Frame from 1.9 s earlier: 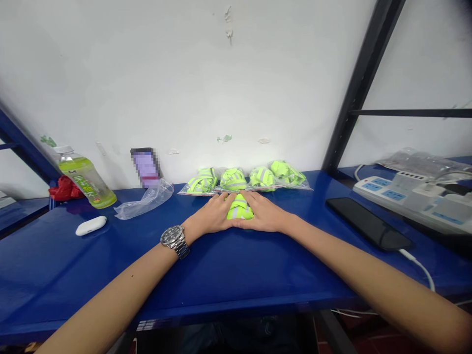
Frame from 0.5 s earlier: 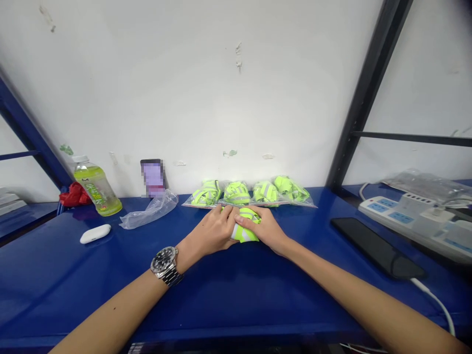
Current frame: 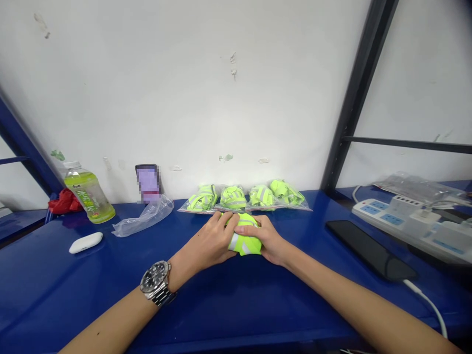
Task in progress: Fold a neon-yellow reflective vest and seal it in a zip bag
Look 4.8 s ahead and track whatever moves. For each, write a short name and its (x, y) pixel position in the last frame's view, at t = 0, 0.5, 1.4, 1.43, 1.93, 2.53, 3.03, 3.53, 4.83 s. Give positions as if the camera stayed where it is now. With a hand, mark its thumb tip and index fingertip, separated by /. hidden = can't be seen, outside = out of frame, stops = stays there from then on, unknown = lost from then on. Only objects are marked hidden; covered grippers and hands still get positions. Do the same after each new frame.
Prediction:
neon-yellow reflective vest: (246, 235) (252, 242) (255, 238) (255, 237) (254, 238) (243, 229) (243, 236) (245, 231) (255, 231)
left hand: (237, 244)/(245, 222) (236, 241)/(253, 230) (240, 234)/(250, 224) (240, 234)/(250, 223) (240, 236)/(248, 219) (225, 227)/(239, 213) (235, 241)/(242, 223) (230, 235)/(239, 222) (249, 246)/(249, 217)
right hand: (237, 231)/(236, 225) (249, 242)/(232, 218) (249, 234)/(243, 227) (249, 234)/(244, 226) (247, 230)/(247, 225) (243, 220)/(237, 211) (243, 250)/(232, 216) (243, 245)/(235, 215) (255, 227)/(244, 216)

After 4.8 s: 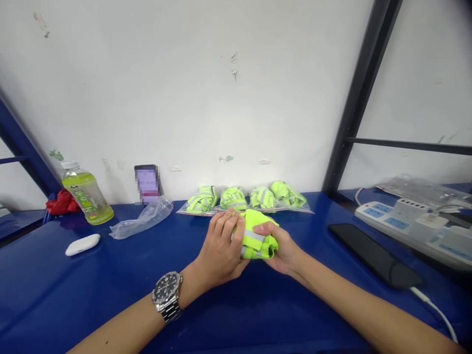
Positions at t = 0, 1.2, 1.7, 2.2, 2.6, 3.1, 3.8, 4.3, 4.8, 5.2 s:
neon-yellow reflective vest: (256, 235) (257, 232) (255, 229) (256, 228) (263, 221) (256, 227) (253, 239) (250, 247) (247, 249) (243, 241)
clear plastic zip bag: (143, 220) (143, 220) (143, 220) (153, 211) (207, 221) (203, 228) (198, 245) (192, 239) (194, 243) (196, 231)
left hand: (249, 251)/(249, 220) (243, 244)/(251, 224) (205, 204)/(199, 189) (172, 208)/(160, 195) (212, 231)/(216, 196) (225, 239)/(229, 206) (225, 259)/(239, 210) (230, 261)/(252, 218) (231, 261)/(257, 230) (227, 250)/(236, 218)
right hand: (255, 231)/(244, 219) (263, 227)/(246, 214) (266, 225)/(255, 216) (269, 225)/(251, 207) (280, 217)/(256, 201) (269, 223)/(261, 219) (257, 233)/(252, 224) (242, 246)/(243, 243) (233, 254)/(239, 248) (249, 222)/(238, 225)

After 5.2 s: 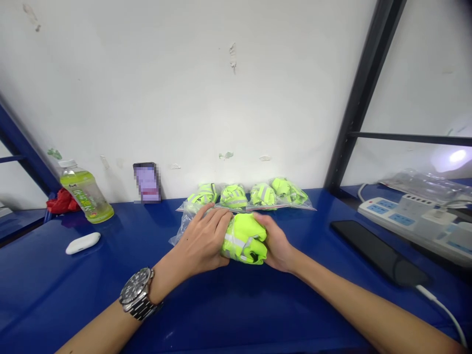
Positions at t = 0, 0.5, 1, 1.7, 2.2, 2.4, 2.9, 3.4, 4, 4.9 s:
neon-yellow reflective vest: (243, 239) (243, 249) (244, 248) (238, 241) (237, 246) (238, 247) (202, 230) (223, 230) (190, 231) (217, 222)
clear plastic zip bag: (194, 229) (193, 233) (194, 232) (198, 232) (200, 233) (200, 234) (202, 235) (221, 231) (190, 234) (215, 218)
left hand: (226, 248)/(236, 216) (231, 249)/(239, 228) (227, 248)/(239, 224) (223, 246)/(240, 224) (231, 250)/(247, 228) (234, 249)/(246, 225) (236, 248)/(250, 228) (234, 234)/(234, 209) (235, 237)/(241, 234) (218, 201)/(211, 201)
right hand: (249, 220)/(237, 222) (238, 236)/(245, 245) (239, 239)/(240, 240) (229, 240)/(240, 250) (232, 242)/(242, 246) (238, 265)/(242, 251) (237, 241)/(239, 250) (237, 234)/(230, 230) (224, 281)/(224, 261) (250, 212)/(246, 215)

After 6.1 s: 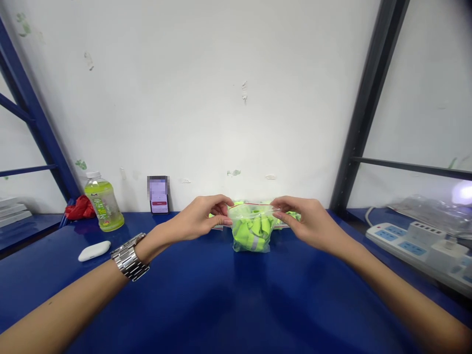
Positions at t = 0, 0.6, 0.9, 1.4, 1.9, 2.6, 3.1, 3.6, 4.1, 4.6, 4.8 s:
neon-yellow reflective vest: (251, 231) (248, 237) (247, 238) (244, 241) (245, 243) (244, 243) (242, 245) stops
clear plastic zip bag: (251, 226) (248, 231) (248, 233) (244, 236) (245, 238) (245, 239) (242, 241) stops
left hand: (233, 219)/(236, 211) (237, 212)/(231, 217) (234, 213)/(231, 217) (223, 216)/(221, 222) (231, 220)/(229, 217) (228, 220)/(228, 225) (249, 228)/(249, 219) (249, 222)/(244, 228) (248, 223)/(244, 230) (252, 226)/(247, 229) (253, 225)/(248, 230)
right hand: (276, 213)/(271, 210) (277, 216)/(275, 213) (275, 215)/(276, 222) (276, 220)/(276, 225) (272, 221)/(273, 225) (272, 224)/(271, 228) (266, 222)/(264, 226) (268, 226)/(266, 230) stops

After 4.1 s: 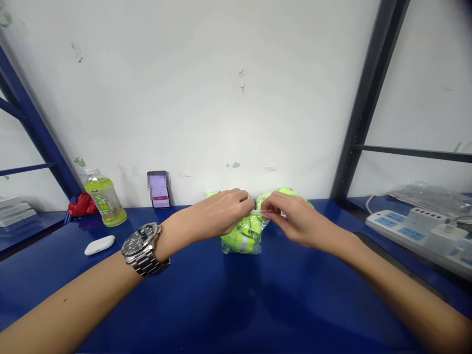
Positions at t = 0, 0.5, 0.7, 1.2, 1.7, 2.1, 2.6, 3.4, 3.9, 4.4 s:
left hand: (247, 213)/(243, 220) (251, 215)/(245, 219) (252, 214)/(247, 220) (247, 213)/(245, 223) (237, 214)/(245, 217) (234, 212)/(244, 214) (251, 211)/(248, 217) (242, 215)/(235, 221) stops
right hand: (267, 215)/(266, 218) (268, 215)/(267, 219) (268, 216)/(268, 219) (277, 220)/(268, 221) (265, 215)/(260, 220) (259, 213)/(257, 218) (261, 214)/(259, 220) (263, 216)/(261, 222) (265, 218)/(263, 223) (261, 219)/(259, 221)

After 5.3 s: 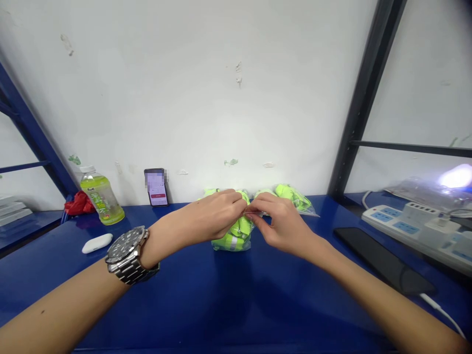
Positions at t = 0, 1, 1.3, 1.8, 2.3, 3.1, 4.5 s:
left hand: (237, 213)/(235, 221) (231, 209)/(231, 215) (214, 208)/(226, 213) (232, 211)/(227, 214) (232, 215)/(228, 224) (227, 213)/(222, 221) (218, 222)/(228, 228)

